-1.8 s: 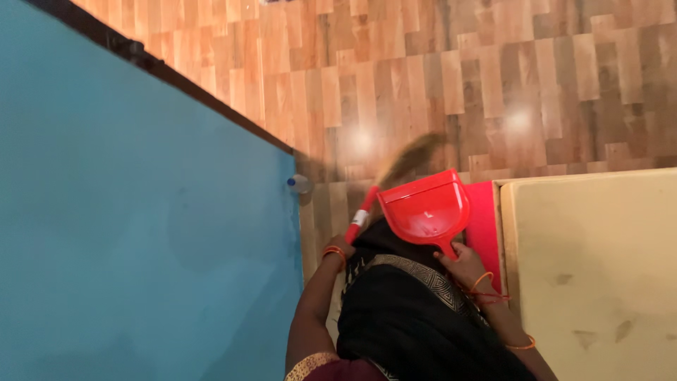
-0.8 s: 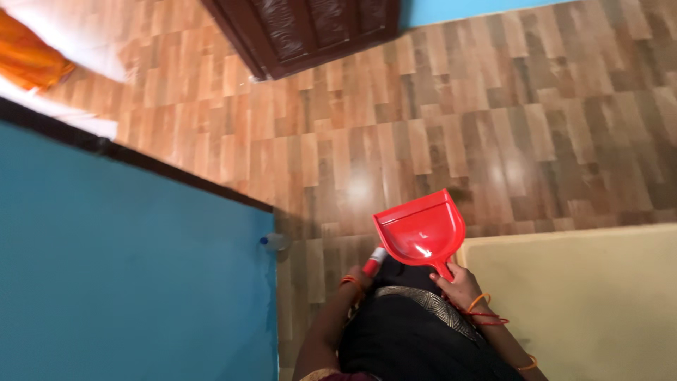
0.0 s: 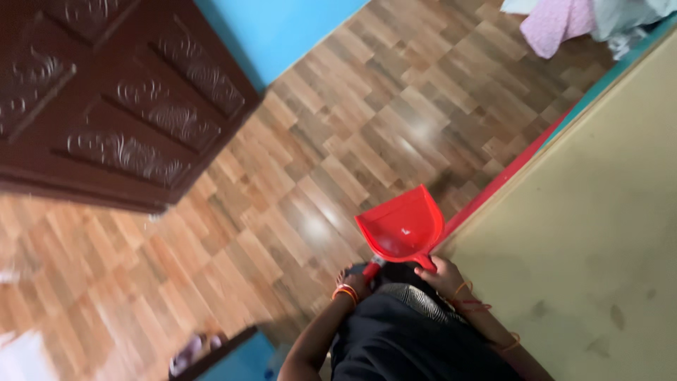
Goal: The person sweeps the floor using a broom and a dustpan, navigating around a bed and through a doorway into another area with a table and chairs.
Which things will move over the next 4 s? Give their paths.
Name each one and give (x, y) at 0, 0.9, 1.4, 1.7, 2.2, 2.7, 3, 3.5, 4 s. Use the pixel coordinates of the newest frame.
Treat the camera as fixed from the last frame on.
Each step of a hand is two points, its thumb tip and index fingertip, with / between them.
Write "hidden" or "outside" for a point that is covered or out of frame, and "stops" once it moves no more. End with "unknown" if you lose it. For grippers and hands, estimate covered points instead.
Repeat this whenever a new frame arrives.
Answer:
grass broom with red handle: (376, 265) (323, 182) (354, 225) (330, 170) (373, 146) (337, 145) (328, 105) (344, 149) (326, 109)
red plastic dustpan: (403, 228) (379, 219) (372, 182) (393, 162) (411, 147) (382, 122) (379, 127) (377, 124) (385, 105)
left hand: (374, 285)/(364, 281) (319, 242)/(310, 240) (342, 243)/(333, 235) (317, 219)/(309, 218) (354, 176)/(348, 174) (320, 157)/(312, 155) (302, 141)/(295, 135) (338, 155)/(340, 152) (295, 140)/(289, 140)
right hand: (417, 270)/(422, 262) (376, 259)/(385, 257) (378, 221)/(384, 220) (400, 199)/(405, 200) (404, 179)/(407, 186) (372, 153)/(374, 159) (365, 155)/(370, 164) (361, 153)/(369, 156) (375, 138)/(376, 139)

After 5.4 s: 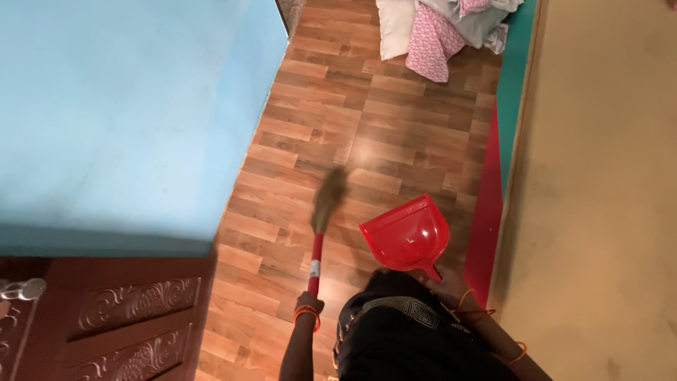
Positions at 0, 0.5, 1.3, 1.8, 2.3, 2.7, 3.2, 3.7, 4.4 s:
grass broom with red handle: (318, 239) (386, 258) (295, 179) (347, 223) (327, 174) (337, 136) (413, 189) (344, 147) hidden
red plastic dustpan: (407, 236) (424, 227) (386, 199) (372, 190) (372, 160) (396, 147) (409, 142) (423, 132) (420, 116)
left hand: (321, 300)/(313, 298) (387, 274)/(382, 270) (300, 231)/(296, 232) (348, 232)/(343, 230) (313, 219)/(308, 222) (345, 189)/(339, 191) (406, 194)/(403, 191) (348, 191)/(343, 197) (405, 163)/(408, 159)
right hand: (421, 278)/(421, 276) (436, 267)/(438, 267) (389, 240)/(396, 236) (372, 228)/(379, 225) (380, 195)/(385, 190) (407, 182)/(409, 176) (423, 174)/(427, 173) (437, 165)/(441, 159) (421, 147)/(427, 146)

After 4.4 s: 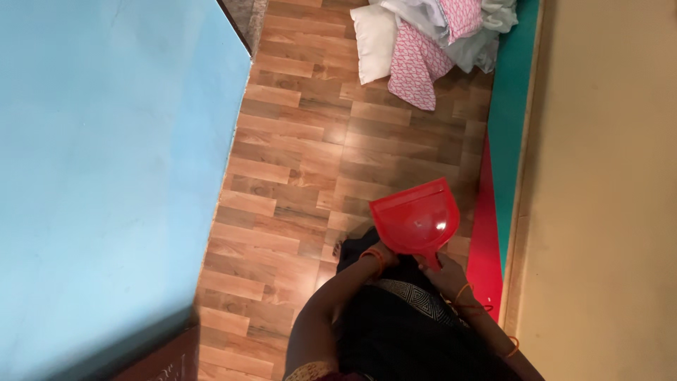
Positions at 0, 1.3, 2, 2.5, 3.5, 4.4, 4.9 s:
grass broom with red handle: hidden (358, 212) (303, 115) (327, 65) (283, 18) (321, 97) (331, 140)
red plastic dustpan: (417, 220) (356, 160) (364, 88) (373, 67) (305, 21) (300, 43) (306, 87)
left hand: (400, 259)/(403, 249) (346, 234)/(341, 229) (328, 155)/(323, 161) (345, 110)/(338, 113) (309, 72)/(306, 81) (372, 109)/(360, 125) (375, 149)/(374, 164)
right hand: (421, 265)/(427, 256) (370, 200)/(369, 203) (388, 125)/(389, 118) (398, 99)/(402, 99) (338, 39)/(338, 36) (341, 30)/(339, 30) (343, 66)/(344, 61)

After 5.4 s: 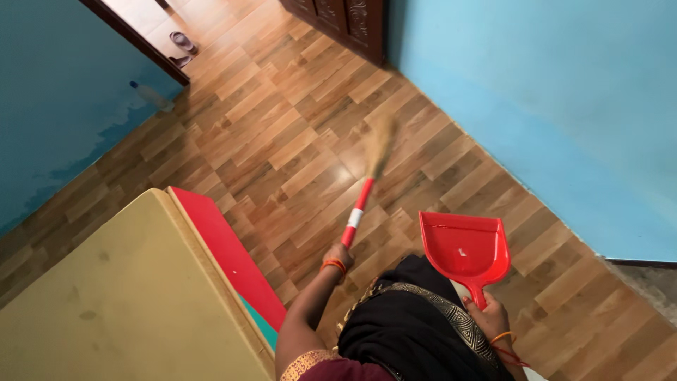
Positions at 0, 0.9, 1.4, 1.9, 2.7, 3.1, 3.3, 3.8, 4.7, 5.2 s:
grass broom with red handle: (367, 186) (323, 223) (430, 264) (453, 268) (451, 227) (498, 260) (457, 213) (381, 137) (331, 180) (370, 139)
red plastic dustpan: (465, 249) (438, 239) (473, 239) (502, 241) (510, 231) (518, 219) (515, 213) (477, 185) (416, 157) (402, 108)
left hand: (354, 254)/(346, 251) (323, 277)/(317, 276) (418, 291)/(410, 286) (430, 294)/(420, 289) (442, 281)/(431, 275) (490, 268)/(476, 263) (452, 225)/(444, 230) (412, 183)/(406, 189) (322, 237)/(315, 238) (384, 167)/(375, 170)
right hand: (464, 297)/(470, 296) (453, 286)/(458, 277) (488, 288)/(492, 280) (517, 291)/(520, 285) (529, 279)/(532, 273) (530, 267)/(532, 265) (523, 261)/(527, 260) (489, 228)/(495, 222) (436, 193)/(440, 186) (430, 138)/(431, 137)

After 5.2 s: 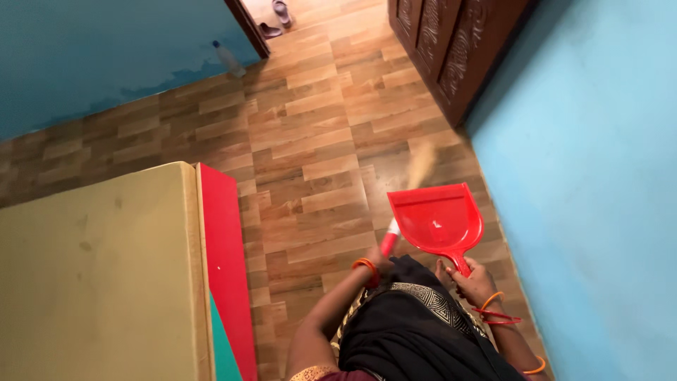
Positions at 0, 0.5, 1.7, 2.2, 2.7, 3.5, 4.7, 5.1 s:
grass broom with red handle: (395, 224) (439, 221) (389, 166) (346, 127) (375, 201) (379, 132) (349, 194) (367, 168)
red plastic dustpan: (437, 221) (486, 196) (423, 133) (408, 110) (426, 103) (440, 89) (435, 102) (436, 94)
left hand: (393, 261)/(385, 257) (425, 257)/(411, 260) (373, 194)/(365, 194) (375, 167)/(377, 176) (406, 180)/(406, 188) (420, 176)/(421, 177) (385, 185)/(387, 191) (411, 164)/(406, 169)
right hand: (448, 271)/(452, 266) (504, 239)/(506, 235) (439, 168)/(442, 164) (438, 137)/(439, 133) (458, 124)/(458, 125) (471, 109)/(469, 118) (461, 128)/(464, 129) (459, 122)/(461, 125)

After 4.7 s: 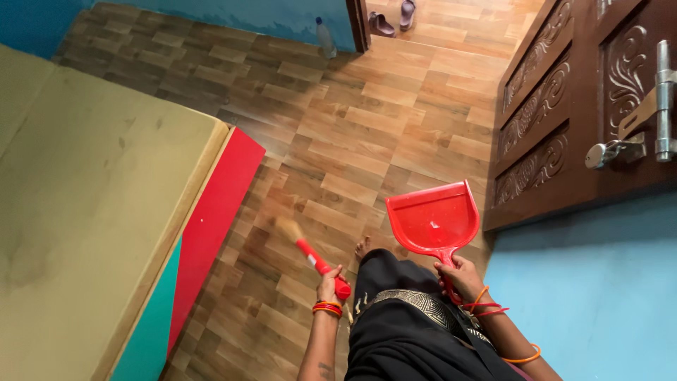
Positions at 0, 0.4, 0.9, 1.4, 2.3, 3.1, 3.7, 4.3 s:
grass broom with red handle: (305, 248) (343, 231) (359, 177) (331, 221) (304, 190) (342, 139) (314, 172) (355, 113)
red plastic dustpan: (434, 221) (439, 215) (426, 210) (441, 213) (422, 197) (382, 154) (387, 107) (397, 97)
left hand: (342, 260)/(339, 267) (383, 255)/(376, 256) (370, 235)/(367, 236) (372, 236)/(368, 230) (333, 224)/(333, 227) (332, 201)/(329, 203) (344, 195)/(342, 197) (368, 179)/(361, 176)
right hand: (437, 264)/(440, 266) (438, 258)/(440, 261) (425, 252)/(429, 256) (436, 255)/(439, 259) (418, 235)/(419, 239) (379, 189)/(382, 194) (394, 141)/(398, 144) (412, 128)/(414, 132)

